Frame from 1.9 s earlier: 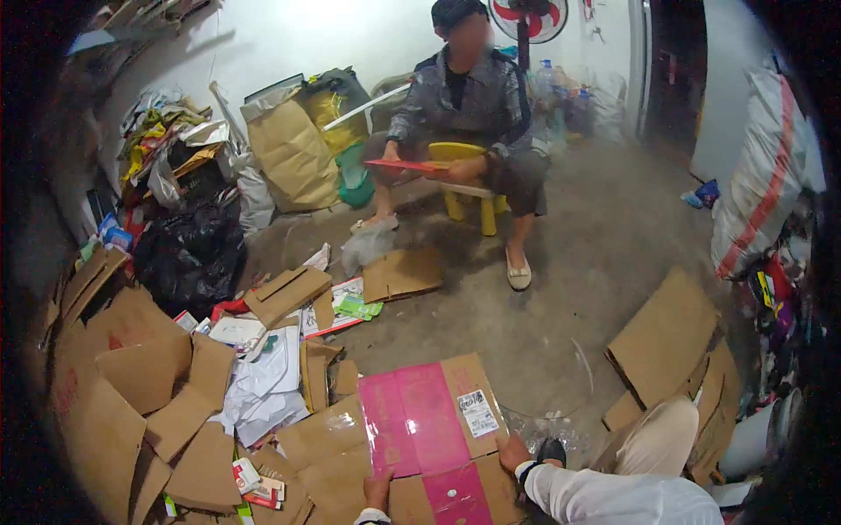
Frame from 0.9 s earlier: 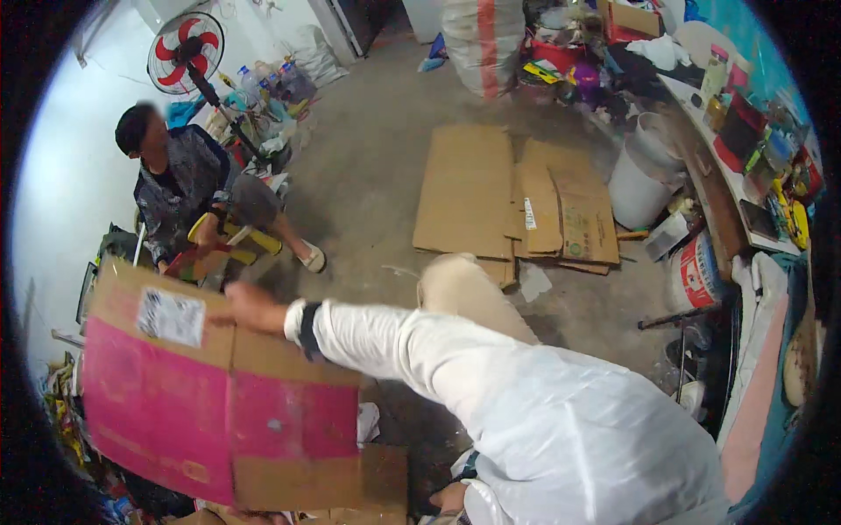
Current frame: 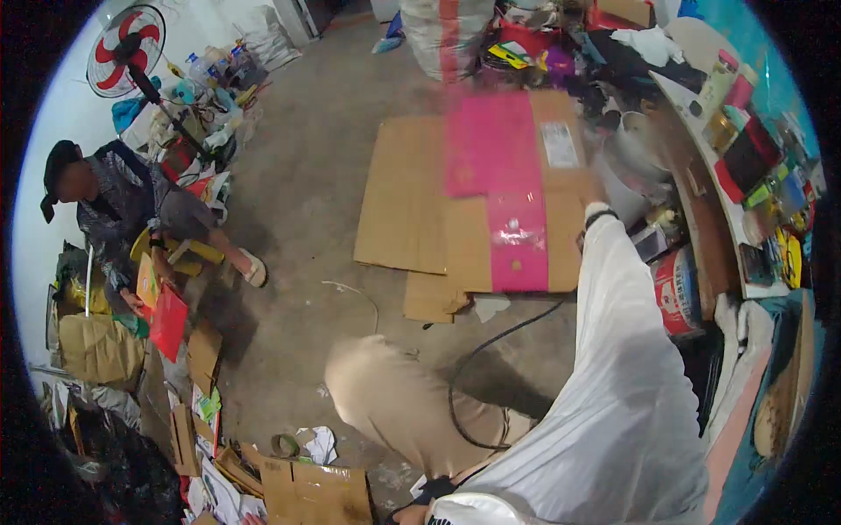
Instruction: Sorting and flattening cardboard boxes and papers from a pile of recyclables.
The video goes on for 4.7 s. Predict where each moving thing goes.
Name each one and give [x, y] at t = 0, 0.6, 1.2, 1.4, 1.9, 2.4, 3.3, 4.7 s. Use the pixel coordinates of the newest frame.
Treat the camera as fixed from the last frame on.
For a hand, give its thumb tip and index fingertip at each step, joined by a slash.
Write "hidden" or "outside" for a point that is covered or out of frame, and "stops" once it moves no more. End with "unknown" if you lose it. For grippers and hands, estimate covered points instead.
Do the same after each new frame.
flattened cardboard box with pink tape: [515, 190] [475, 217] [424, 307] stops
red and orange fruit-print gift bag: [162, 308] [162, 308] [162, 308] [162, 308] [162, 308] [292, 433] [323, 424] [250, 417]
flattened brown box with clear tape: [315, 493] [315, 493] [315, 493] [315, 493] [315, 493] [323, 496] [326, 516] outside
left hand: [239, 520]/[246, 510] outside/[258, 523] outside outside outside outside outside outside
right hand: [565, 182]/[582, 173] [515, 240]/[527, 211] [470, 232]/[475, 217] [398, 220]/[403, 215] [220, 371]/[226, 357] [279, 460]/[258, 443] [307, 443]/[281, 445] [234, 425]/[229, 414]

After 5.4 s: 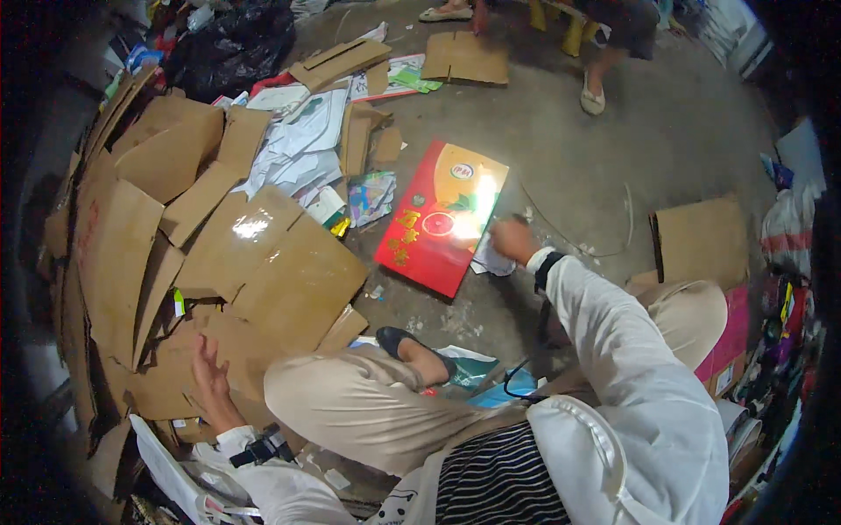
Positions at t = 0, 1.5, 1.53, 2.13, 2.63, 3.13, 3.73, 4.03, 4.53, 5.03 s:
red and orange fruit-print gift bag: [443, 217] [398, 224] [397, 224] [361, 241] [352, 222] [345, 222] [412, 240] [435, 181] [424, 205] [458, 213]
left hand: [198, 342]/[198, 332] [341, 299]/[353, 297] [341, 301]/[353, 298] [312, 296]/[318, 287] [291, 286]/[293, 275] [262, 290]/[260, 270] [306, 338]/[316, 301] [327, 302]/[291, 243] [384, 251]/[383, 247] [373, 292]/[363, 250]
right hand: [494, 240]/[496, 236] [420, 238]/[422, 233] [418, 241]/[420, 237] [418, 252]/[431, 246] [443, 178]/[456, 160] [451, 198]/[452, 184] [525, 195]/[513, 182] [495, 171]/[479, 162] [479, 189]/[468, 169] [493, 192]/[483, 187]

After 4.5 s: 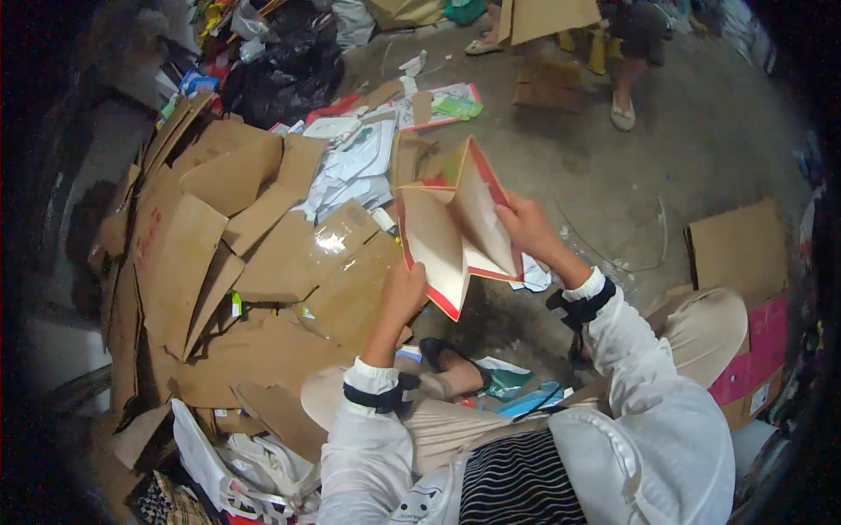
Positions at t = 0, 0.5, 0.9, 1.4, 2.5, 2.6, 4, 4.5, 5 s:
red and orange fruit-print gift bag: [456, 226] [483, 234] [490, 163] [496, 151] [451, 91] [455, 89] [401, 253] [401, 261] [412, 257]
flattened brown box with clear tape: [325, 276] [325, 276] [325, 276] [347, 277] [302, 357] [304, 357] [308, 373] stops
left hand: [418, 265]/[419, 262] [404, 295]/[399, 262] [280, 324]/[270, 320] [340, 320]/[339, 321] [340, 407]/[327, 397] [338, 404]/[327, 395] [376, 286]/[352, 273] [372, 289]/[372, 282] [378, 289]/[372, 284]
right hand: [498, 209]/[489, 192] [514, 212]/[506, 208] [531, 167]/[527, 161] [521, 160]/[519, 161] [460, 118]/[456, 116] [464, 115]/[460, 112] [449, 222]/[440, 220] [446, 233]/[437, 232] [447, 238]/[440, 239]

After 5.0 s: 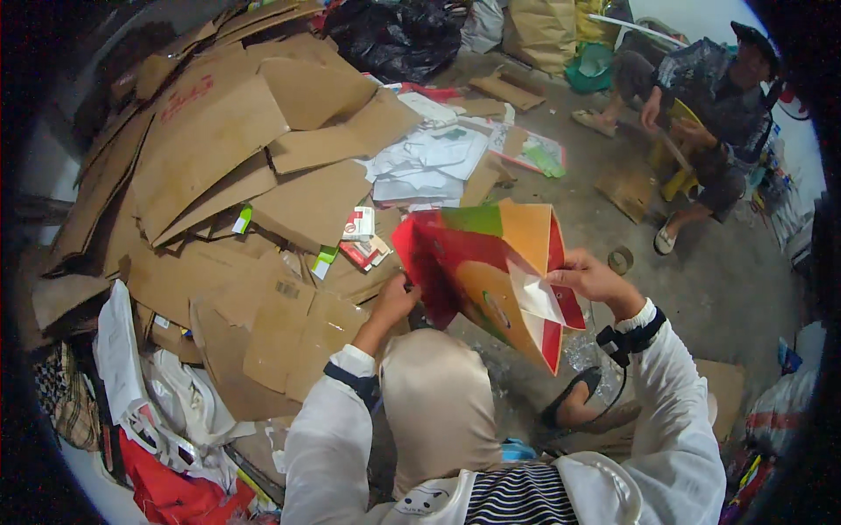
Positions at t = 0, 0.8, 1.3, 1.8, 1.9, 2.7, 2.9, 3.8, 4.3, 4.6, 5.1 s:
red and orange fruit-print gift bag: [489, 276] [473, 263] [493, 273] [637, 178] [629, 177] [712, 264] stops
left hand: [422, 286]/[413, 277] [384, 300]/[373, 311] [378, 305]/[367, 314] [317, 331]/[317, 323] [299, 344]/[296, 337] [312, 400]/[317, 404] [309, 416]/[311, 422] [311, 415]/[315, 419] [316, 428]/[316, 434] [311, 422]/[314, 429] [321, 469]/[319, 471]
right hand: [551, 280]/[540, 276] [590, 241]/[596, 249] [569, 255]/[555, 257] [693, 189]/[682, 180] [658, 220]/[653, 216] [597, 266]/[592, 269] [599, 266]/[595, 268] [605, 301]/[604, 305] [605, 303]/[607, 307] [602, 297]/[602, 301] [596, 292]/[595, 294]

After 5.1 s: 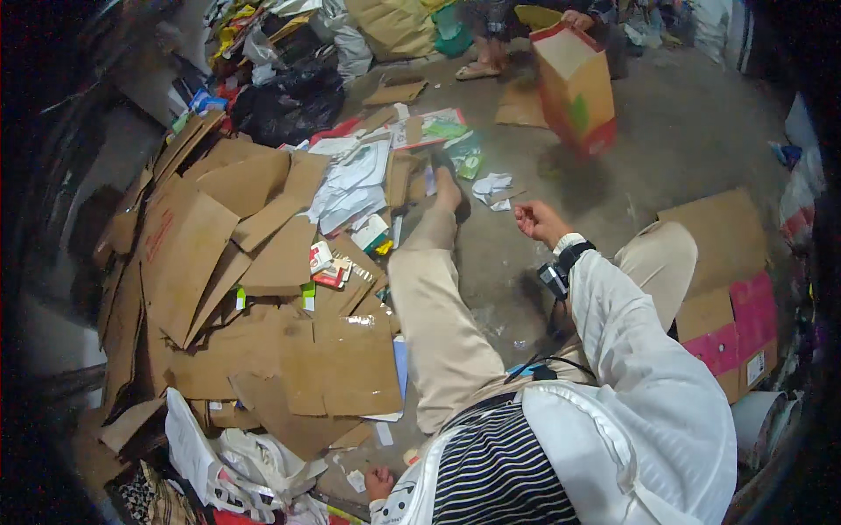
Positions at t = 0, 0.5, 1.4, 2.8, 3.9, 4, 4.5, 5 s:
flattened brown box with clear tape: [339, 361] [339, 361] [339, 361] [339, 361] [356, 342] [341, 376] [355, 453] [372, 459]
flattened light blue carton: [399, 365] [397, 376] [393, 395] [340, 320] [420, 212] stops
left hand: [385, 469]/[384, 472] [360, 419]/[360, 418] [379, 386]/[381, 382] [330, 364]/[331, 359] [348, 398]/[343, 393] [341, 420]/[335, 415] [354, 486]/[354, 478] [323, 464]/[326, 459]
right hand: [521, 202]/[520, 204] [539, 226]/[537, 229] [489, 226]/[485, 228] [513, 244]/[510, 253] [510, 259]/[507, 260] [495, 260]/[493, 266] [385, 252]/[389, 260] [319, 253]/[331, 250]

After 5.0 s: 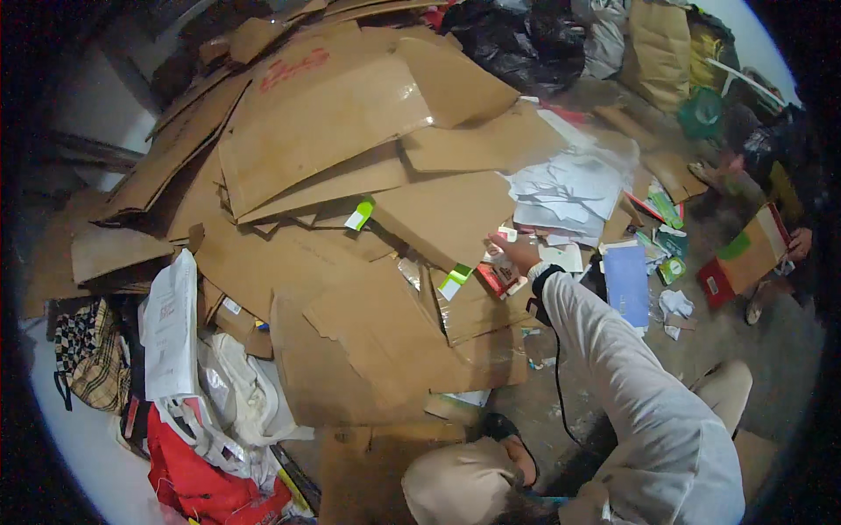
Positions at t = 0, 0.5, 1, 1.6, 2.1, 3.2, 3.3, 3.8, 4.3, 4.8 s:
flattened brown box with clear tape: [374, 472] [375, 480] [335, 410] [420, 329] stops
flattened green cartoon pizza box with brown back: [440, 219] [422, 227] [608, 273] [662, 335] [611, 366] [583, 394] [589, 394] [595, 399] [599, 412] [604, 401]
bunch of small red and white cartons: [499, 266] [446, 286] [615, 358] [654, 412] [629, 427] [598, 394] [595, 397] [594, 397] [627, 344] [580, 386]
left hand: [322, 456]/[328, 450] [329, 482]/[333, 476] [301, 486]/[302, 475] [343, 304]/[347, 280] [562, 327]/[558, 321] [512, 449]/[515, 438] [516, 445]/[518, 435] [521, 451]/[523, 441] [523, 458]/[525, 446] [535, 452]/[534, 449]
right hand: [495, 238]/[501, 241] [475, 236]/[472, 238] [621, 311]/[614, 306] [661, 361]/[654, 357] [634, 366]/[633, 366] [593, 402]/[597, 390] [607, 407]/[611, 394] [592, 420]/[599, 416] [628, 368]/[628, 360] [588, 396]/[590, 376]

